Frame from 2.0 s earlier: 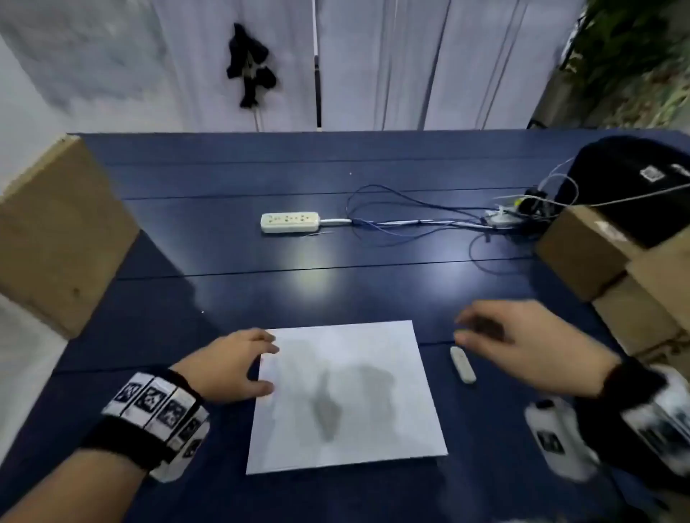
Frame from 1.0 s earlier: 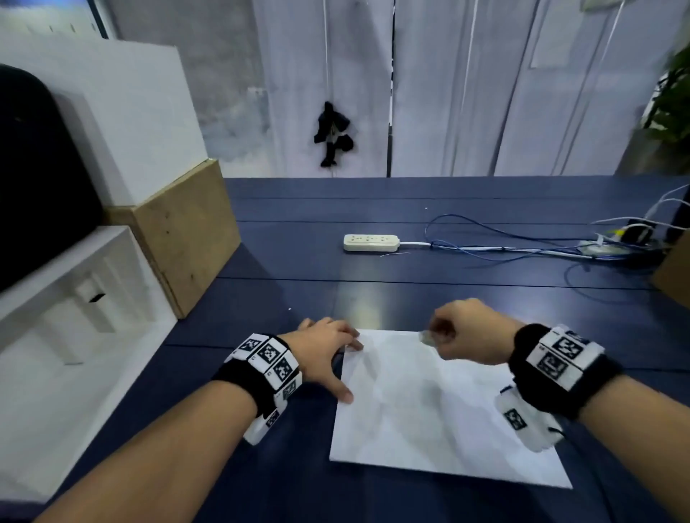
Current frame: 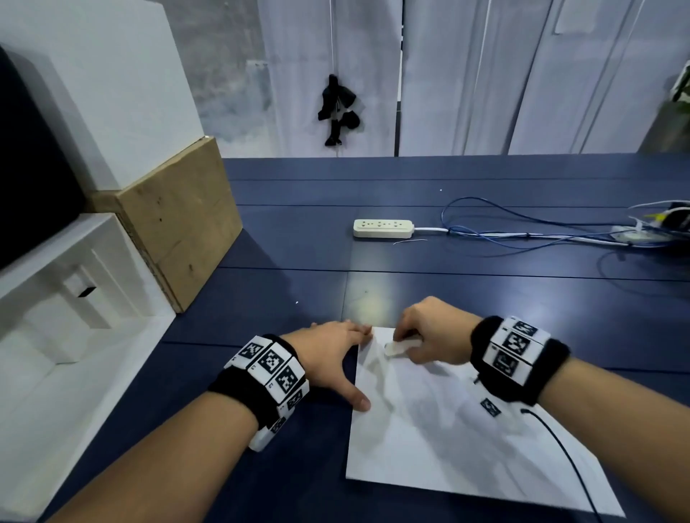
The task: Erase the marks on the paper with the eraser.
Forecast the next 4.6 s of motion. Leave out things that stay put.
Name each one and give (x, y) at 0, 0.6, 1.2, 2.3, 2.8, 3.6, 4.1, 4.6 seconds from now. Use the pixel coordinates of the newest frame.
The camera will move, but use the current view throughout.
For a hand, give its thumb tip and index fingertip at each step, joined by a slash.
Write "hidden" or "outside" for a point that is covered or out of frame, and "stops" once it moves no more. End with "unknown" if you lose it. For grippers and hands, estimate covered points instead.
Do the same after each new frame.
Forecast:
white eraser: (400, 347) (400, 360) (404, 354) (401, 336) (408, 333) (406, 334) (409, 360) (415, 380)
right hand: (413, 356)/(397, 345) (413, 366)/(397, 355) (416, 363)/(400, 351) (411, 345)/(401, 337) (414, 341)/(406, 332) (413, 342)/(406, 335) (422, 368)/(407, 361) (427, 387)/(408, 378)

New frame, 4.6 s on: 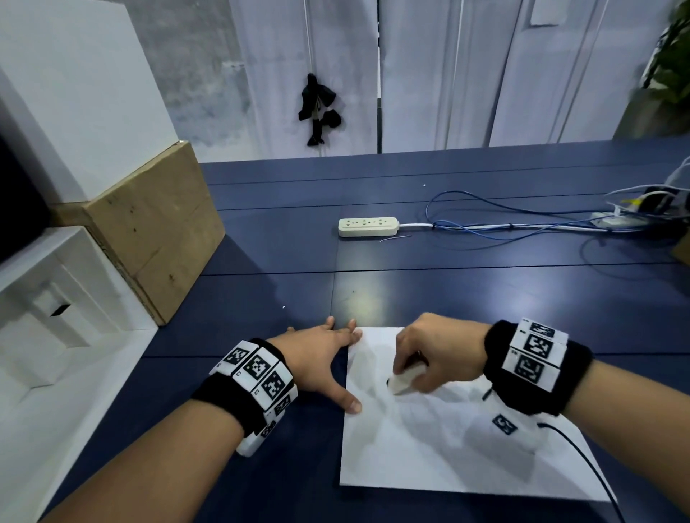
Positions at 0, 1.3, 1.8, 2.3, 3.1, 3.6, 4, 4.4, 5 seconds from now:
white eraser: (405, 378) (404, 360) (404, 335) (407, 330) (406, 333) (409, 329) (410, 328) (412, 328) (417, 376)
right hand: (418, 385)/(399, 377) (415, 367)/(401, 358) (413, 343)/(400, 335) (412, 340)/(403, 330) (412, 339)/(401, 330) (413, 338)/(405, 329) (417, 336)/(407, 328) (414, 335)/(409, 329) (420, 386)/(412, 373)

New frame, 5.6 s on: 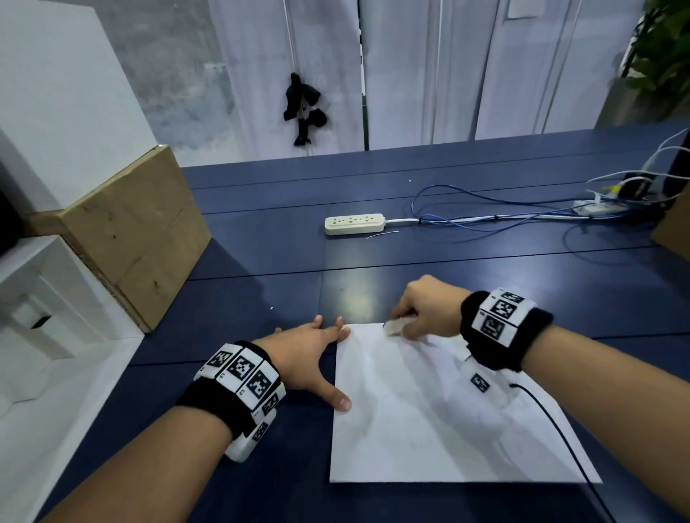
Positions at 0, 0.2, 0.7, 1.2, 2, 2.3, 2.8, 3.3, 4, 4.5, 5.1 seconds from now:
white eraser: (398, 326) (406, 367) (405, 369) (405, 366) (412, 373) (405, 336) (406, 365) (415, 376) (409, 338) (418, 369) (411, 331)
right hand: (402, 333)/(393, 328) (412, 372)/(400, 365) (410, 377)/(398, 370) (411, 373)/(397, 362) (417, 382)/(405, 372) (412, 346)/(405, 340) (410, 372)/(400, 364) (422, 387)/(409, 379) (414, 346)/(408, 342) (427, 373)/(414, 367) (414, 339)/(407, 334)

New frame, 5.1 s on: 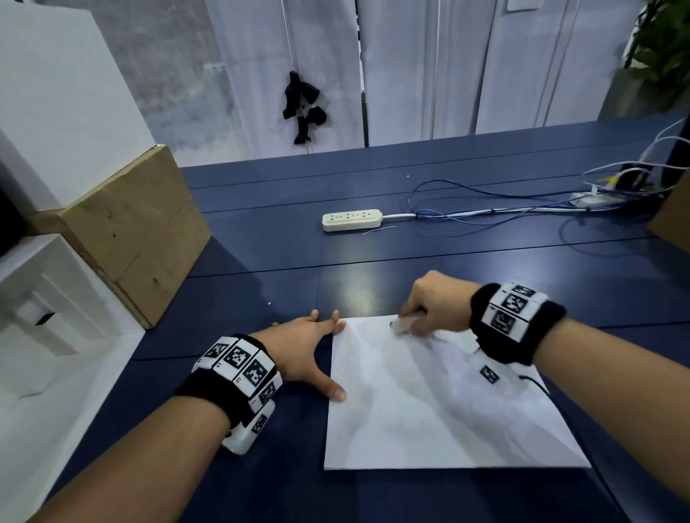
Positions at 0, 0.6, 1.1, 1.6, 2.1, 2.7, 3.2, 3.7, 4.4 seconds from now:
white eraser: (405, 324) (411, 339) (418, 351) (415, 329) (421, 317) (423, 348) (422, 317) (428, 323) (418, 315)
right hand: (408, 331)/(402, 327) (413, 345)/(404, 337) (419, 359)/(410, 352) (422, 334)/(411, 329) (425, 322)/(420, 324) (427, 348)/(422, 349) (429, 319)/(423, 324) (429, 332)/(428, 332) (421, 319)/(411, 316)

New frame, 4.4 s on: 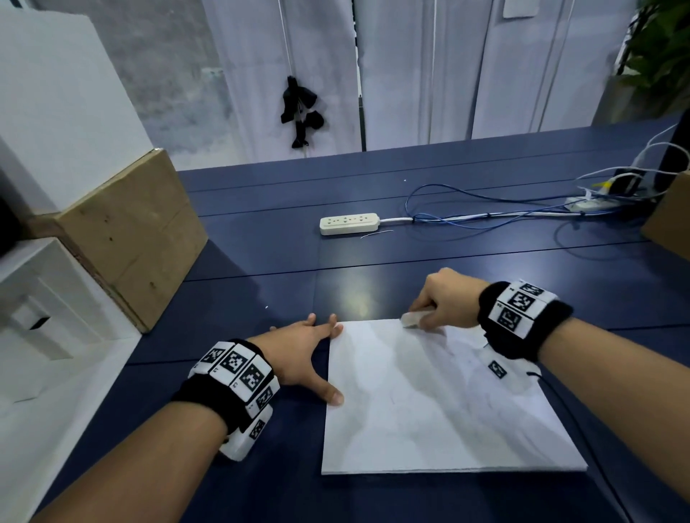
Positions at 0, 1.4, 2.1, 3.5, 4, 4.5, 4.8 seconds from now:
white eraser: (415, 318) (417, 353) (387, 432) (382, 398) (386, 361) (389, 366) (385, 373)
left hand: (340, 405)/(337, 324) (342, 402)/(349, 358) (337, 435)/(338, 350) stops
right hand: (418, 322)/(407, 319) (418, 355)/(439, 356) (397, 435)/(401, 423) (388, 404)/(385, 397) (387, 368)/(401, 366) (386, 369)/(405, 365) (388, 378)/(400, 377)

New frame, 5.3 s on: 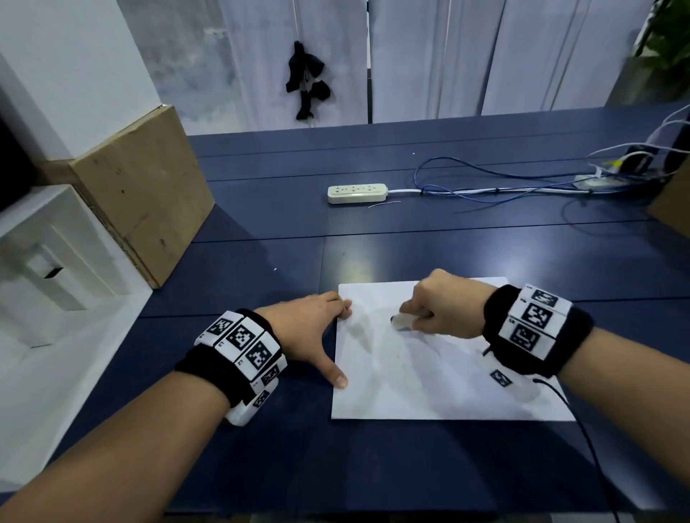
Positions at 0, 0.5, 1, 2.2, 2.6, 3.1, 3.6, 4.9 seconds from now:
white eraser: (405, 320) (404, 332) (398, 361) (407, 337) (413, 322) (411, 354) (418, 395) (418, 394)
right hand: (411, 320)/(417, 319) (407, 332)/(421, 331) (405, 360)/(413, 360) (408, 336)/(427, 331) (410, 324)/(430, 322) (413, 352)/(426, 348) (420, 395)/(418, 392) (419, 391)/(411, 388)

